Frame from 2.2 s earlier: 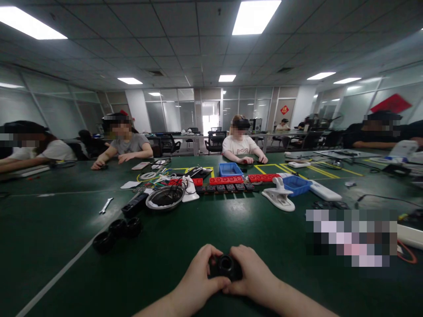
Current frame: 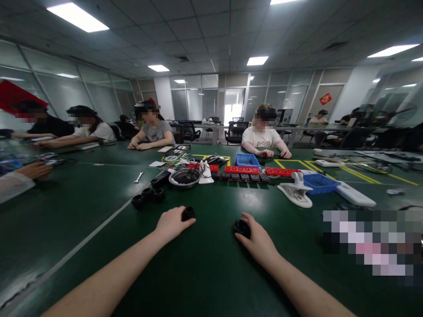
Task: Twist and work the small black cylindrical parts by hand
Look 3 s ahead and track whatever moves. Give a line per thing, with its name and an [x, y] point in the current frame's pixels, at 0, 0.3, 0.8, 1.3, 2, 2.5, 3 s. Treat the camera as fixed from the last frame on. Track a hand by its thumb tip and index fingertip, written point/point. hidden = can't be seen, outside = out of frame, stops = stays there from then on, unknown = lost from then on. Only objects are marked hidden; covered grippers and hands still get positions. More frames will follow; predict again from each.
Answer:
black cylindrical ring part: [188, 214] [149, 215] [155, 223] [232, 235] [151, 216] [142, 202] [146, 205]
left hand: [195, 219]/[186, 216] [161, 222]/[145, 223] [168, 224]/[165, 222] [241, 246]/[237, 220] [156, 224]/[153, 213] [148, 201]/[143, 194] [154, 206]/[151, 194]
right hand: [239, 234]/[241, 218] [237, 235]/[238, 220] [238, 236]/[238, 220] [241, 225]/[242, 209] [237, 234]/[235, 228] [237, 235]/[235, 228] unknown

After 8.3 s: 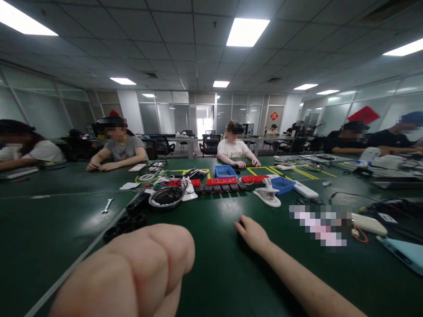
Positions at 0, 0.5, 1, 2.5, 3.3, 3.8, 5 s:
right hand: [236, 224]/[240, 228] [209, 242]/[202, 223] [251, 271]/[198, 253] [216, 255]/[212, 241] [216, 255]/[210, 240] [209, 255]/[214, 241] [216, 255]/[216, 246]

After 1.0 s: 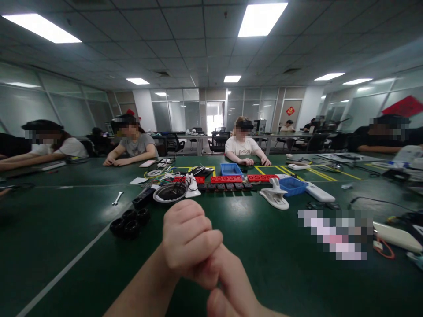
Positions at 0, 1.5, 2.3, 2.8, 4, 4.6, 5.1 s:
left hand: [228, 260]/[226, 242] [211, 253]/[214, 232] [207, 245]/[213, 233] [209, 248]/[210, 237] [208, 248]/[212, 238] [208, 247]/[213, 235] [210, 246]/[207, 238]
right hand: [216, 288]/[175, 256] [213, 255]/[210, 240] [212, 255]/[208, 239] [206, 254]/[213, 241] [213, 255]/[214, 246] [214, 252]/[209, 242] [207, 252]/[214, 241]

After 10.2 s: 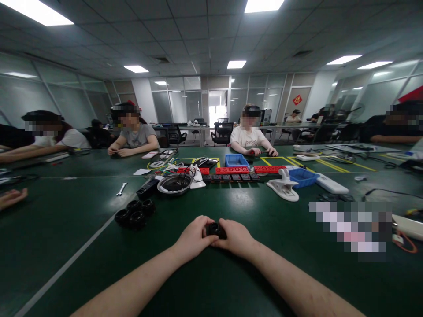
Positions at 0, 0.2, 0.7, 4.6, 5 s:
right hand: [213, 244]/[218, 232] [219, 249]/[218, 237] [213, 248]/[219, 233] [233, 229]/[228, 215] [223, 243]/[215, 231]

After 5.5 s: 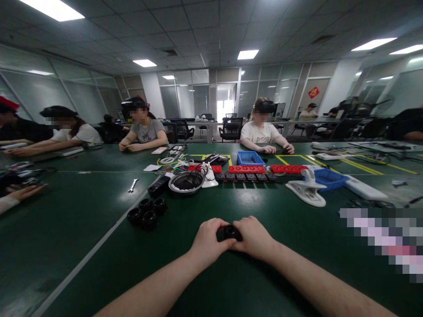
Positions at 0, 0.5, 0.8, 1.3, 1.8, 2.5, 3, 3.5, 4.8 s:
black cylindrical ring part: [229, 232] [232, 233] [230, 232] [234, 235] [257, 238] [263, 247] [261, 240] [257, 239] [261, 242]
left hand: [232, 241]/[229, 229] [234, 243]/[237, 229] [233, 239]/[231, 229] [236, 245]/[238, 230] [260, 248]/[254, 235] [268, 260]/[264, 243] [263, 250]/[261, 233] [263, 249]/[257, 235] [266, 254]/[266, 237]
right hand: [229, 244]/[235, 234] [240, 249]/[233, 237] [230, 246]/[236, 235] [240, 252]/[234, 239] [258, 248]/[263, 244] [270, 265]/[265, 253] [263, 256]/[260, 242] [259, 249]/[265, 245] [264, 258]/[257, 244]

